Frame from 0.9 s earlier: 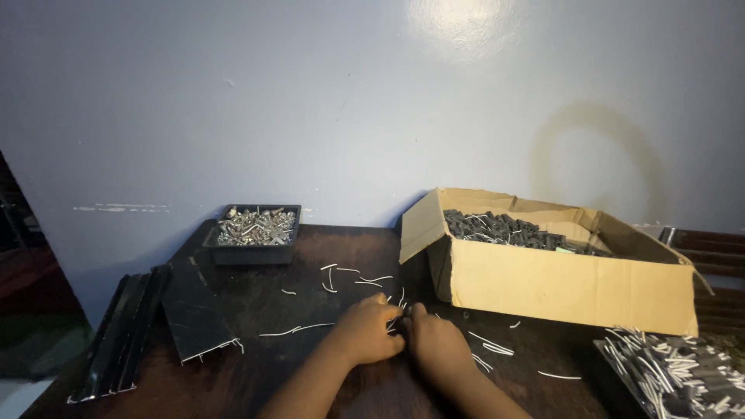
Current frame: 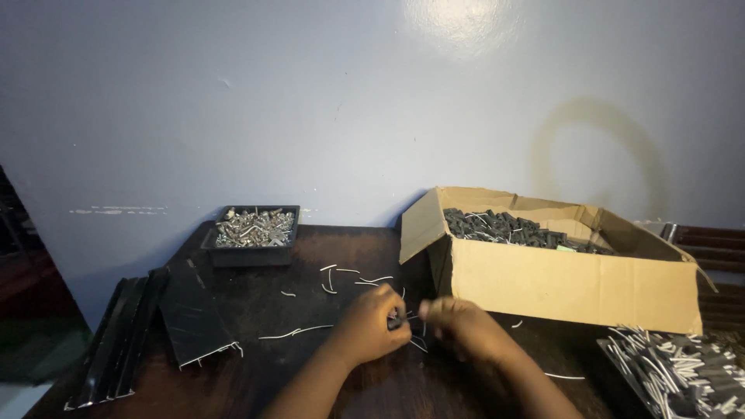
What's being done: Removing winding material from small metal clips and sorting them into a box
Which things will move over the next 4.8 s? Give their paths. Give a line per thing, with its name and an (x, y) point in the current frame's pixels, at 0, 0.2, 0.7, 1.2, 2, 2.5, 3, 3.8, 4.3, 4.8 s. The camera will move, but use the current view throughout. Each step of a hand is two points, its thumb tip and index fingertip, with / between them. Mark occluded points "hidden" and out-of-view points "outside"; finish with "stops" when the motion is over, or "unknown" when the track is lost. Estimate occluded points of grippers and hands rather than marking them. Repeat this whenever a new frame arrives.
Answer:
handful of small black clips: (396, 320) (378, 305) (370, 307) (362, 309) (291, 279) (295, 274) (342, 279) (489, 208) hidden hidden
left hand: (406, 327)/(399, 320) (387, 311)/(382, 301) (339, 293)/(352, 280) (375, 312)/(362, 313) (283, 272)/(292, 275) (296, 267)/(302, 264) (348, 272)/(350, 269) (498, 204)/(487, 187) (358, 285)/(352, 254) (296, 328)/(301, 335)
right hand: (418, 306)/(438, 326) (444, 337)/(450, 336) (427, 314)/(430, 321) (407, 334)/(420, 334) (342, 315)/(354, 323) (373, 288)/(381, 279) (555, 187)/(559, 195) (515, 214)/(520, 212) (473, 225)/(477, 222) (381, 323)/(390, 321)

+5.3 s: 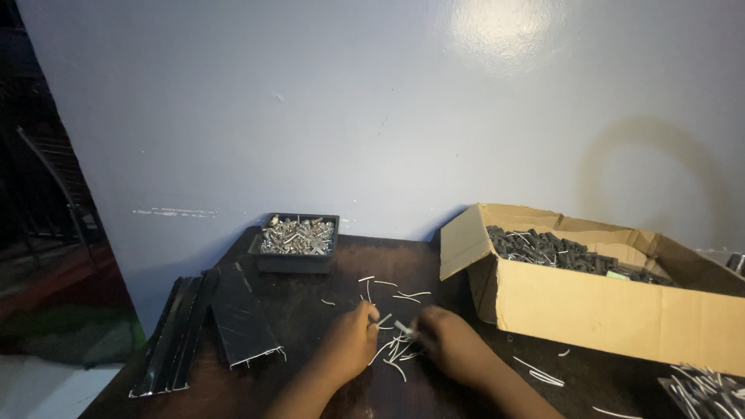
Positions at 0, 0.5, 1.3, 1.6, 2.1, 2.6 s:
bunch of short white wire pieces: (402, 342) (396, 337) (417, 314) (431, 314) (442, 310) (432, 319)
long white wire strands: (381, 322) (359, 334) (351, 340) (374, 320) (376, 323) (394, 303)
left hand: (375, 326)/(376, 320) (335, 329)/(351, 340) (339, 342)/(341, 349) (363, 320)/(358, 331) (358, 360)/(361, 360) (385, 311)/(390, 314)
right hand: (410, 336)/(414, 335) (420, 341)/(412, 342) (421, 316)/(418, 322) (434, 316)/(423, 304) (430, 322)/(434, 308) (423, 302)/(418, 309)

